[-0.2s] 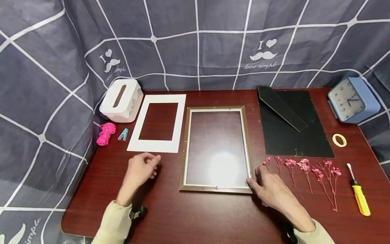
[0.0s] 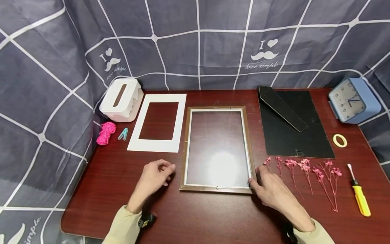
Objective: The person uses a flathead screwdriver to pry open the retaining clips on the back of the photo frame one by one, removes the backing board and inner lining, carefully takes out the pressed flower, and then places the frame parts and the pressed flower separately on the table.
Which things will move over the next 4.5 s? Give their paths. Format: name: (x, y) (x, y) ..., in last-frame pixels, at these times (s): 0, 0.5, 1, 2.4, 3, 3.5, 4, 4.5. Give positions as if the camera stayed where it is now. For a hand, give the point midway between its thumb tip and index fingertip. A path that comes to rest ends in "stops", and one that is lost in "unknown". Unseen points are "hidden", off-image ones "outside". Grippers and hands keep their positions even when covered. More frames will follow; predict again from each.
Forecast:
brown wooden photo frame: (217, 148) (216, 153) (219, 161) (218, 166) (214, 179) (211, 187) stops
clear plastic sheet: (217, 148) (216, 152) (219, 159) (233, 160) (241, 117) (239, 103) (225, 109) (223, 113)
left hand: (175, 167) (184, 169) (188, 173) (189, 175) (185, 188) (177, 204) (174, 207) (178, 204)
right hand: (254, 178) (254, 184) (261, 192) (286, 188) (296, 120) (278, 87) (259, 86) (253, 91)

